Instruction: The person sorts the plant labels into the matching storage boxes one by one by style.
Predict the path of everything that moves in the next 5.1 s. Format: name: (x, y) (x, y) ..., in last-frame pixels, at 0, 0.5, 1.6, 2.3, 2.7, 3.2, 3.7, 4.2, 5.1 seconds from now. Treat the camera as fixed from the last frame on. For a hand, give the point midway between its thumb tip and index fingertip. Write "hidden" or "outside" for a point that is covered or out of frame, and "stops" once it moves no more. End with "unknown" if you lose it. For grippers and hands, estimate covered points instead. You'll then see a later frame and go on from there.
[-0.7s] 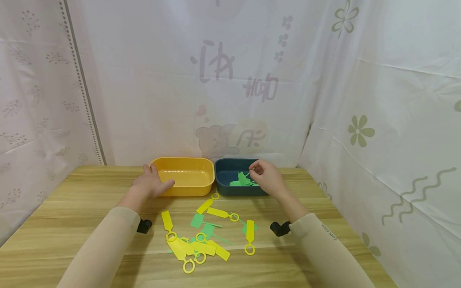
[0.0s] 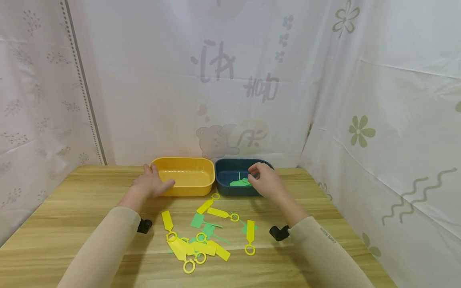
green T-shaped plant label: (198, 221) (198, 221) (198, 221) (198, 221) (200, 217) (201, 213) (206, 191) (217, 171) (247, 159)
right hand: (255, 174) (239, 189) (228, 226) (228, 226) (229, 225) (230, 219) (231, 202) (239, 188) (263, 174)

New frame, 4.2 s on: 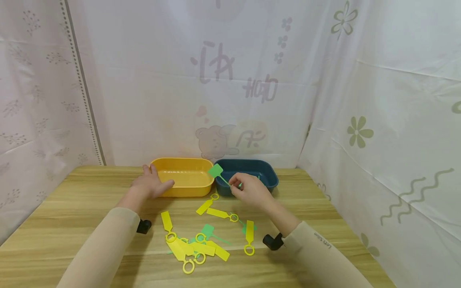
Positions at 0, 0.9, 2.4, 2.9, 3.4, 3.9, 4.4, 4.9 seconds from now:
green T-shaped plant label: (216, 171) (246, 159) (249, 177) stops
right hand: (238, 188) (262, 175) (225, 210) (219, 232) (229, 229) (227, 232) stops

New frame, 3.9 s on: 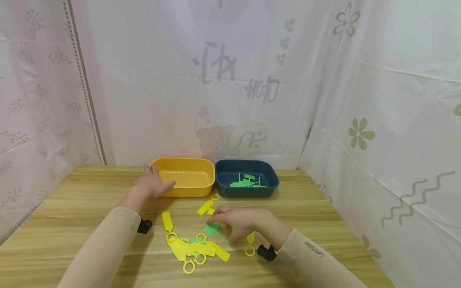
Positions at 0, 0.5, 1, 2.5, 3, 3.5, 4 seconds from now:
green T-shaped plant label: (212, 229) (212, 229) (213, 228) (217, 228) (224, 208) (237, 175) (257, 167)
right hand: (227, 232) (225, 236) (227, 235) (227, 236) (228, 217) (240, 181) (258, 171)

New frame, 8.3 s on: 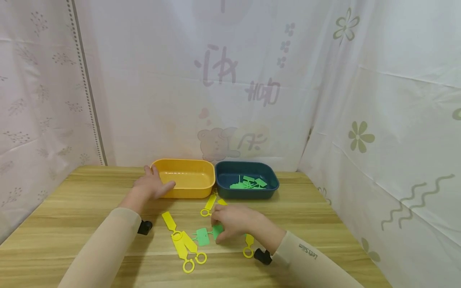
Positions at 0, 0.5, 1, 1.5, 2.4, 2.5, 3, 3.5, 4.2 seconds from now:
green T-shaped plant label: (218, 231) (218, 232) (218, 232) (222, 230) (232, 187) (235, 185) (249, 181) (247, 184) hidden
right hand: (224, 236) (225, 235) (223, 234) (227, 225) (244, 186) (248, 183) (261, 179) (263, 181) (236, 196)

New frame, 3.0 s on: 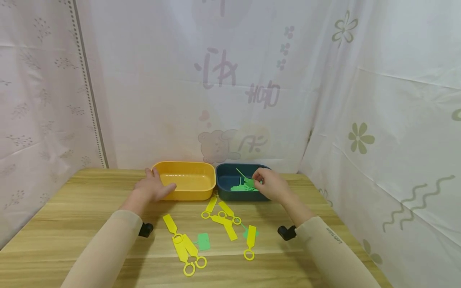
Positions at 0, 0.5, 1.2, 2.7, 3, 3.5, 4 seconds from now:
green T-shaped plant label: (203, 242) (203, 242) (203, 242) (213, 237) (212, 235) (212, 228) (221, 215)
right hand: (261, 181) (263, 183) (237, 198) (220, 238) (218, 238) (221, 227) (232, 213)

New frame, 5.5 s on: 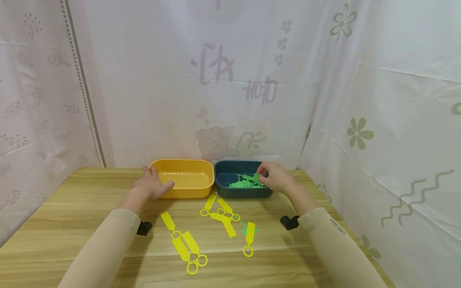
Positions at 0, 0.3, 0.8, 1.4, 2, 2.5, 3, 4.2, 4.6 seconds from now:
green T-shaped plant label: (249, 230) (249, 230) (249, 230) (248, 230) (244, 226) (251, 230) hidden (242, 225) (230, 194)
yellow ring plant label: (217, 217) (217, 217) (217, 217) (217, 217) (209, 222) stops
yellow ring plant label: (226, 207) (226, 207) (226, 207) (226, 207) (228, 218) stops
yellow ring plant label: (250, 236) (250, 236) (250, 236) (250, 236) (256, 238) stops
right hand: (267, 177) (266, 179) (257, 190) (251, 222) (255, 227) (243, 226) (242, 227) (235, 207) (245, 179)

